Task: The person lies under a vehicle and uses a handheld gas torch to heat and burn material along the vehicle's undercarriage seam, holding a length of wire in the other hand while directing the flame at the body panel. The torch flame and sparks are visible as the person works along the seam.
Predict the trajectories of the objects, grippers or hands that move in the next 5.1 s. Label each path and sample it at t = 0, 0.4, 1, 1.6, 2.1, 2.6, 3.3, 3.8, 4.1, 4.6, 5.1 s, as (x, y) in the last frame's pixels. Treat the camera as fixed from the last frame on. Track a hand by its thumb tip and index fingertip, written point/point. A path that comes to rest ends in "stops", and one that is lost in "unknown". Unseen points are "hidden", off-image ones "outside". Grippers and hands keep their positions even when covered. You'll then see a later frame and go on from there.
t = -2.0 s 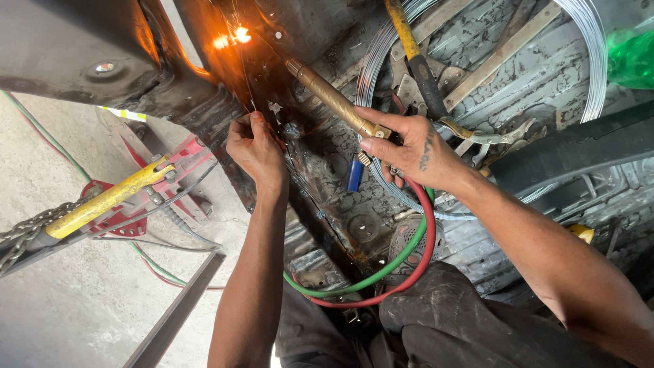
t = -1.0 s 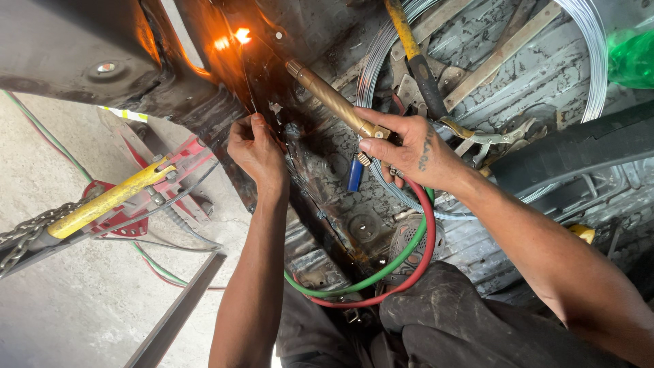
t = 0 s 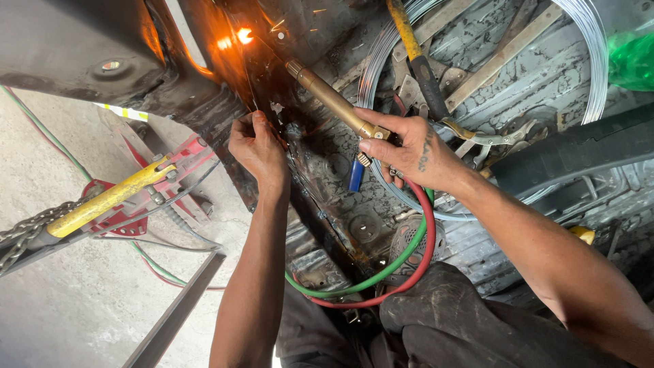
brass gas welding torch: (332, 100) (332, 102) (331, 102) (374, 87) (415, 97) (345, 115) (333, 112) (333, 112) (335, 117) (338, 118) (342, 120)
bent length of filler wire: (276, 147) (278, 147) (276, 151) (299, 256) (281, 279) (278, 212) (263, 158) (261, 178) (263, 180) (262, 170) (259, 166)
left hand: (256, 111)/(264, 120) (259, 112)/(267, 120) (269, 121)/(262, 110) (287, 232)/(293, 214) (296, 314)/(282, 273) (288, 227)/(283, 207) (273, 176)/(260, 158) (273, 182)/(253, 175) (273, 187)/(263, 185) (270, 180)/(261, 173) (268, 178)/(262, 170)
right hand: (362, 150)/(355, 110) (362, 151)/(355, 111) (361, 151)/(355, 111) (403, 165)/(402, 109) (469, 186)/(458, 115) (392, 182)/(384, 128) (368, 162)/(359, 123) (368, 164)/(363, 124) (368, 166)/(361, 125) (369, 169)/(360, 126) (379, 171)/(365, 129)

